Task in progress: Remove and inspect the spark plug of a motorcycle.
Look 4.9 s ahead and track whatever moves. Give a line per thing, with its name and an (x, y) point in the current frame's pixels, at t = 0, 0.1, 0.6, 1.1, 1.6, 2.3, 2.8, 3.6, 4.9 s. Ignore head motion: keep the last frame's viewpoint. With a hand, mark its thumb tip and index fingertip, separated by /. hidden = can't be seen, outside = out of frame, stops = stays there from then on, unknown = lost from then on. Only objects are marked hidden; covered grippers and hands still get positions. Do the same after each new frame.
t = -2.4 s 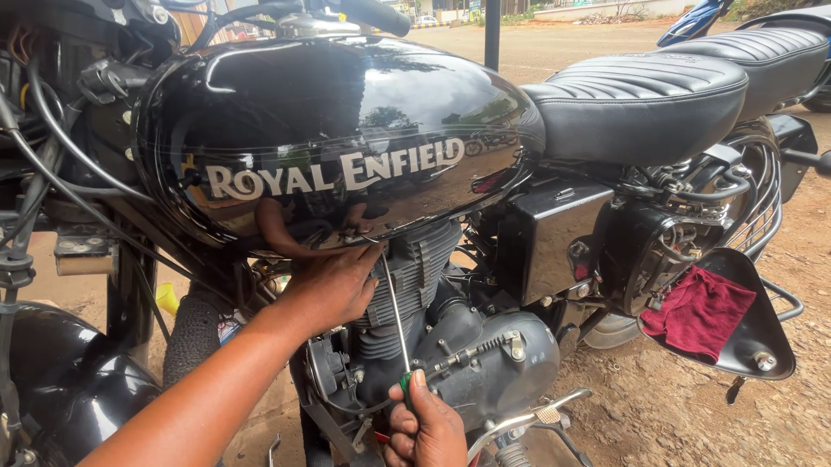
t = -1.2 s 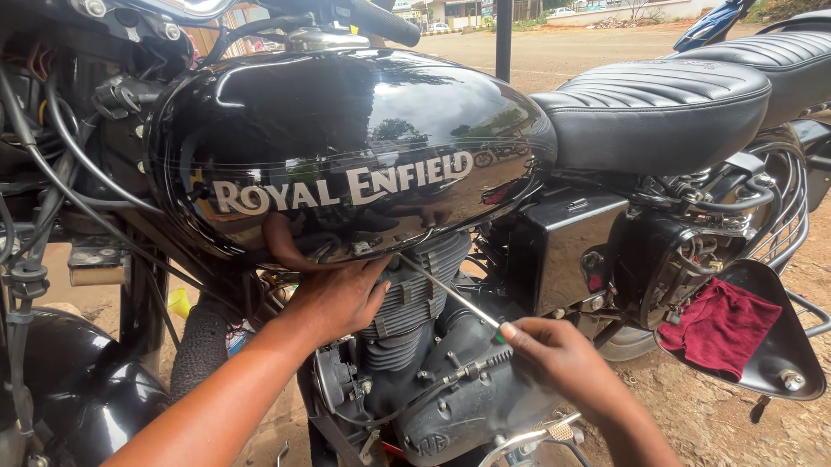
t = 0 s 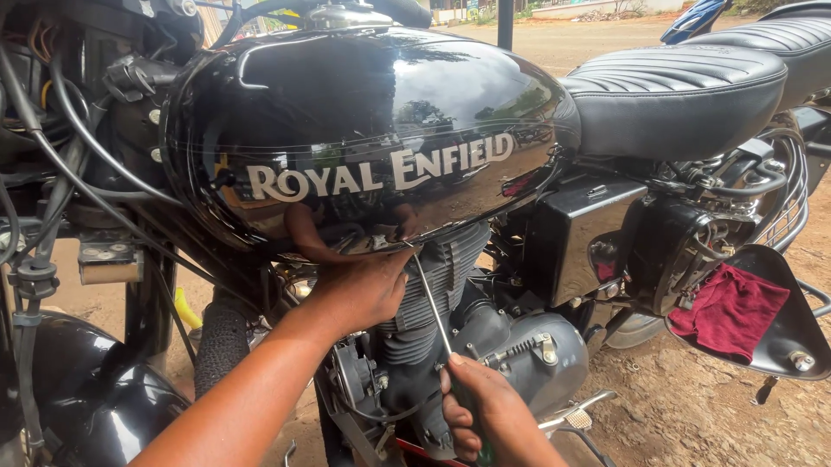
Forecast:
green-handled screwdriver: (444, 340) (443, 343) (421, 348) (419, 347) (495, 304) (495, 302) (497, 289) (522, 390) (465, 366)
left hand: (399, 276)/(412, 239) (400, 277)/(413, 238) (387, 269)/(418, 235) (385, 272)/(415, 240) (398, 275)/(415, 236) (414, 273)/(412, 242) (418, 274)/(408, 248) (422, 248)/(417, 240) (401, 261)/(403, 252)
right hand: (456, 356)/(446, 385) (452, 356)/(441, 385) (426, 364)/(409, 384) (430, 365)/(414, 388) (510, 315)/(511, 346) (513, 318)/(526, 325) (518, 303)/(534, 309) (552, 419)/(555, 412) (485, 401)/(469, 404)

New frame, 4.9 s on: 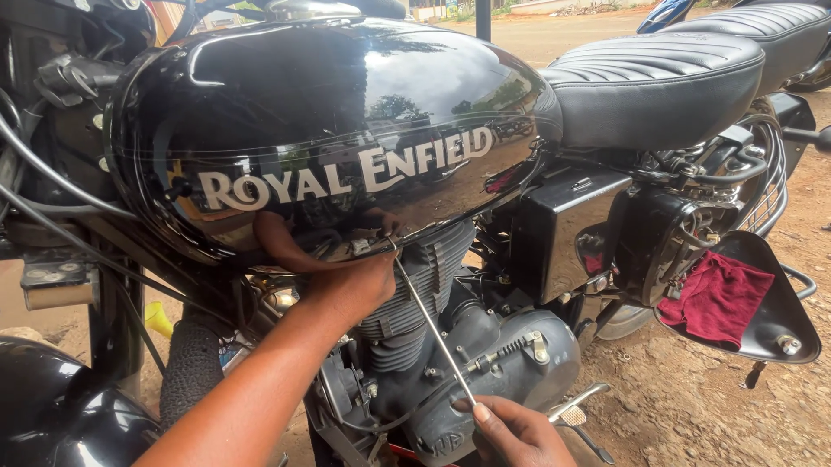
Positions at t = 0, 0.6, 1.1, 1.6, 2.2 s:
green-handled screwdriver: (454, 368) (414, 364) (408, 362) (401, 361) (383, 373)
left hand: (384, 262)/(386, 252) (383, 259)/(396, 243) (377, 261)/(377, 233) (383, 257)/(390, 230) (385, 266)/(398, 246)
right hand: (477, 404)/(460, 407) (423, 383)/(411, 407) (418, 377)/(399, 417) (403, 378)/(391, 423) (365, 392)/(365, 418)

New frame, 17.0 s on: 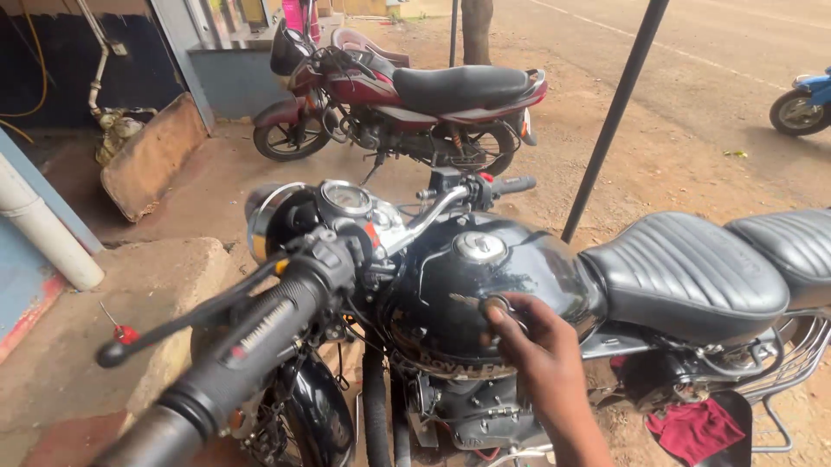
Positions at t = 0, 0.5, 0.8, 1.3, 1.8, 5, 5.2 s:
ignition key with black head: (486, 306) hidden hidden hidden (404, 234) stops
black Royal Enfield motorcycle: (487, 318) (487, 318) (487, 318) (487, 318) (516, 287) (510, 283) (519, 317)
right hand: (500, 312)/(492, 308) (379, 221)/(390, 219) (379, 229)/(388, 233) (386, 231)/(396, 239) (509, 182)/(511, 193) unknown

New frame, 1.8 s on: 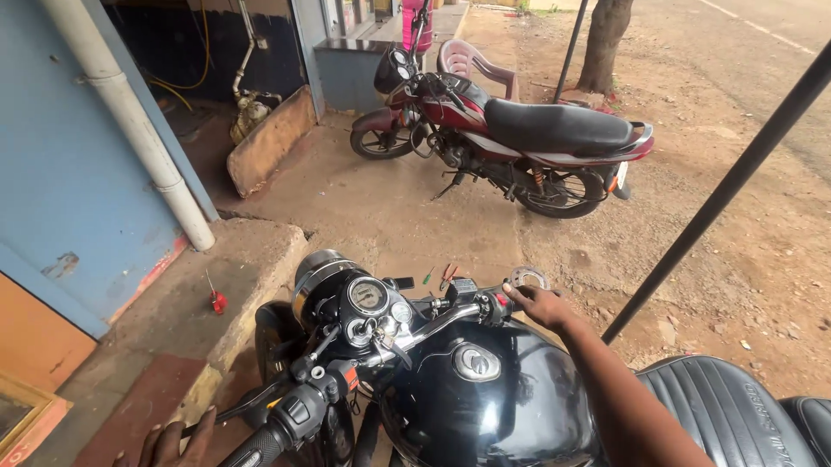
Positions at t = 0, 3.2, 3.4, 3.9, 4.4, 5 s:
black Royal Enfield motorcycle: (480, 396) (471, 396) (483, 419) (486, 387) (478, 378) (479, 374)
left hand: (202, 451)/(203, 415) (250, 465)/(219, 434) outside/(195, 437) outside outside outside

